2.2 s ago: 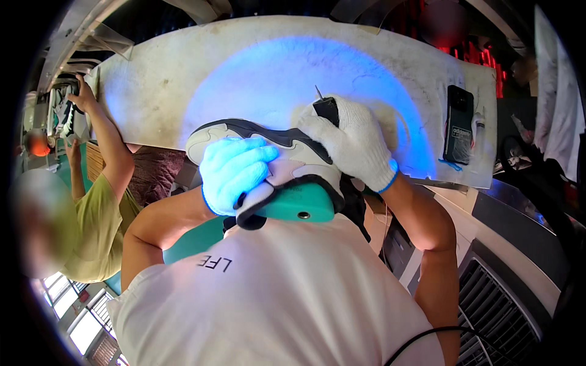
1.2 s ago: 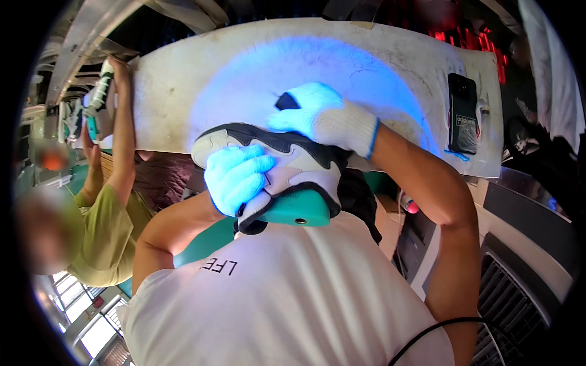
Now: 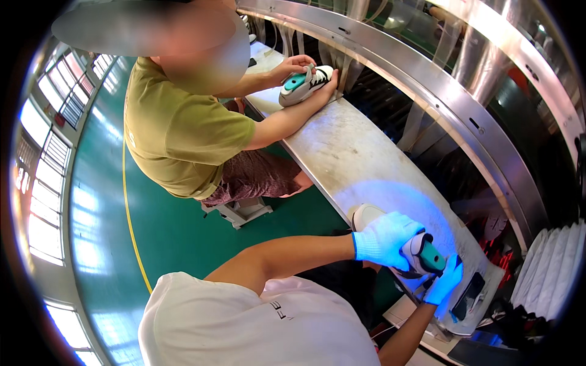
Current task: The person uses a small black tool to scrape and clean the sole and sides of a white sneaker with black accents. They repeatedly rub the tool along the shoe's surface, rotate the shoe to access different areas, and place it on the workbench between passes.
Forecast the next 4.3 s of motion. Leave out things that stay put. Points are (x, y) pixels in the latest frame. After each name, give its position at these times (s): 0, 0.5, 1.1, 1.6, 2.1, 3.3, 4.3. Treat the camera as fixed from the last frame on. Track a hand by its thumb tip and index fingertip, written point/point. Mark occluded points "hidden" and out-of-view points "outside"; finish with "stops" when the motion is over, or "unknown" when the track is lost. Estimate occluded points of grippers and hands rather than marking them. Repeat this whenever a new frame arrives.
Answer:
white sneaker with black accents: (403, 242) (395, 242) (399, 252) (399, 247) (379, 258) (423, 226) (441, 205)
small black scraping tool: (457, 264) (458, 268) (466, 277) (445, 266) (422, 275) (431, 280) (456, 249)
left hand: (406, 265)/(421, 232) (407, 268)/(421, 235) (412, 277)/(427, 249) (395, 266)/(413, 229) (367, 258)/(377, 250) (428, 234)/(428, 193) (417, 204)/(436, 181)
right hand: (456, 254)/(450, 258) (454, 261)/(445, 266) (456, 269)/(450, 270) (448, 255)/(444, 255) (436, 261)/(424, 268) (451, 259)/(441, 263) (450, 240)/(456, 245)

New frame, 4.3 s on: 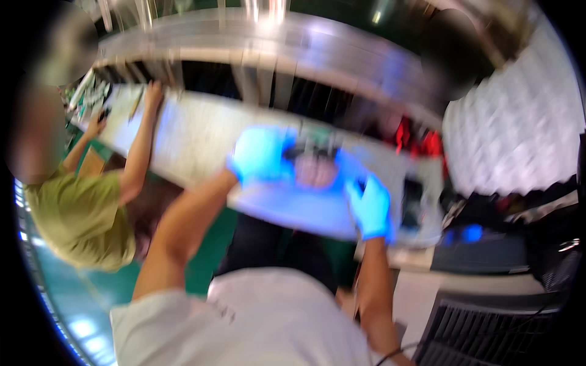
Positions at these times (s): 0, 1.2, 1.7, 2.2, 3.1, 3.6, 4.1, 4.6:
white sneaker with black accents: (311, 160) outside hidden hidden hidden hidden hidden hidden
white sneaker with black accents: hidden hidden (379, 135) (387, 140) (262, 189) (261, 189) (274, 202) (357, 209)
small black scraping tool: (361, 189) (354, 229) stops
left hand: (284, 174)/(294, 141) (255, 184)/(249, 171) (246, 192)/(239, 177) (245, 187)/(240, 177) (237, 199)/(246, 180) (237, 200)/(243, 176) (250, 220)/(252, 193) (340, 255)/(344, 204)
right hand: (347, 185)/(359, 185) outside (374, 145)/(382, 134) (380, 141)/(390, 135) (299, 219)/(324, 181) (293, 241)/(326, 212) (271, 250)/(291, 209) (346, 231)/(365, 203)

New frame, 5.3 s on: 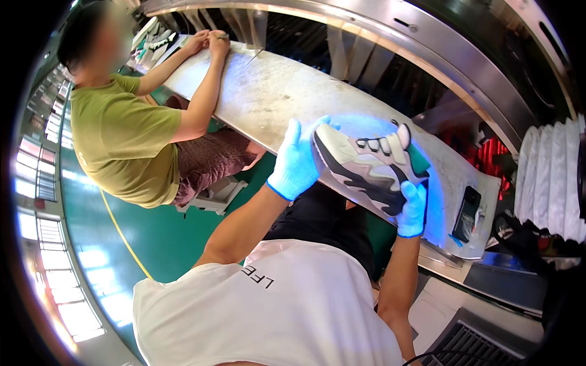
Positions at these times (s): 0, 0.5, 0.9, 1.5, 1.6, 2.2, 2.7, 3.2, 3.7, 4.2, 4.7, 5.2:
white sneaker with black accents: (371, 167) (380, 192) (370, 193) hidden hidden hidden hidden hidden hidden hidden hidden hidden
white sneaker upper on green last: hidden hidden hidden hidden hidden hidden hidden (414, 173) (363, 159) (369, 165) stops
small black scraping tool: (423, 205) (423, 205) (423, 205) (423, 205) (423, 205) (423, 205) (423, 205) (423, 197) (422, 190) (431, 180) (439, 182) (440, 192)
black shoe sole with pink tread: hidden hidden hidden hidden hidden (523, 66) (523, 66) (523, 66) (523, 66) (529, 61) (512, 85) (398, 185)
left hand: (291, 116)/(331, 117) (360, 189)/(356, 121) (363, 180)/(376, 138) (418, 162)/(420, 122) (398, 176)/(401, 142) (353, 171)/(352, 160) (356, 175)/(354, 164) (362, 176)/(387, 149) (363, 164)/(355, 114) (534, 100)/(535, 73) (487, 121)/(503, 115) (368, 174)/(384, 142)
right hand: (403, 183)/(405, 161) (377, 238)/(406, 201) (377, 215)/(390, 195) unknown

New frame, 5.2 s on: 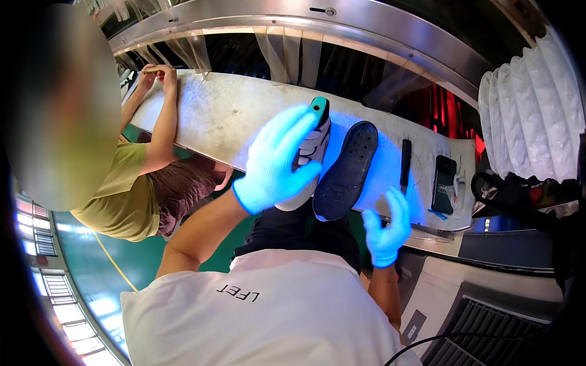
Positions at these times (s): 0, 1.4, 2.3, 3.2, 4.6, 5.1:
white sneaker upper on green last: (309, 156) (331, 139) (322, 184) (324, 182) (327, 163) (318, 160)
black shoe sole with pink tread: (346, 170) (368, 225) (322, 250) (326, 244) (315, 203) (296, 198)
left hand: (314, 166)/(317, 131) (328, 172)/(338, 134) (318, 251)/(303, 236) (328, 250)/(306, 226) (298, 215)/(310, 176) (285, 206)/(293, 168)
right hand: (364, 209)/(388, 191) (350, 234)/(373, 213) (322, 247)/(342, 235) (327, 238)/(354, 227) (287, 206)/(325, 168) (266, 195)/(308, 163)

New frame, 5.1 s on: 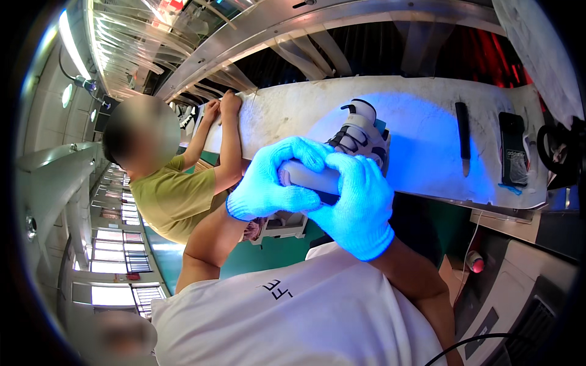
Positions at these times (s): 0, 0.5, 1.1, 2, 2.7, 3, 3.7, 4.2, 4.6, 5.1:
white sneaker upper on green last: (348, 151) (346, 153) (339, 146) (340, 137) (333, 136) (334, 146) (330, 145) (329, 149) (332, 146) (375, 140)
black shoe sole with pink tread: (320, 194) (334, 194) (324, 186) (325, 170) (306, 165) (323, 174) (318, 172) (325, 176) (318, 174) (376, 188)
left hand: (314, 203)/(319, 165) (306, 188)/(309, 156) (307, 192)/(306, 155) (301, 177)/(303, 141) (322, 157)/(306, 143) (297, 182)/(310, 134) (281, 176)/(295, 137) (324, 177)/(308, 143) (342, 165)/(313, 145) (341, 227)/(354, 176)
right hand: (300, 195)/(329, 157) (322, 206)/(355, 187) (318, 194)/(347, 180) (324, 183)/(348, 138) (309, 178)/(324, 133) (326, 191)/(356, 145) (330, 185)/(353, 142) (327, 184)/(343, 142) (323, 181)/(339, 136) (376, 215)/(407, 172)

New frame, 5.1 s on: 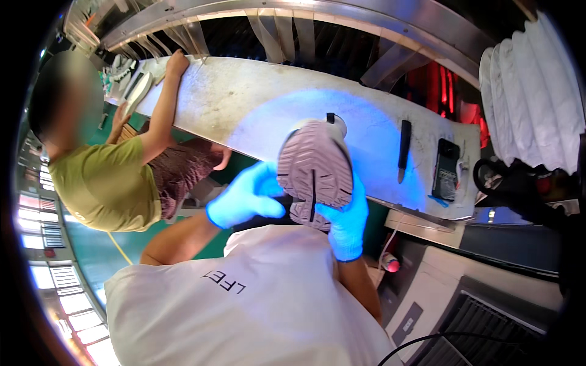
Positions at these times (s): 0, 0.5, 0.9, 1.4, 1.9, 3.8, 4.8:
white sneaker upper on green last: (322, 133) (331, 170) (267, 171) (296, 181) (323, 192) (336, 161) (333, 147)
black shoe sole with pink tread: (314, 178) (331, 203) (246, 216) (269, 189) (329, 261) (367, 225) (331, 182)
left hand: (284, 212)/(297, 163) (319, 228)/(317, 197) (264, 238)/(244, 211) (287, 250)/(286, 245) (332, 273)/(334, 244) (353, 217)/(361, 183) (312, 182)/(315, 161)
right hand: (312, 205)/(346, 169) (319, 225)/(359, 152) (231, 231)/(259, 177) (265, 263)/(298, 214) (311, 273)/(348, 229) (349, 223)/(377, 189) (341, 201)/(360, 170)

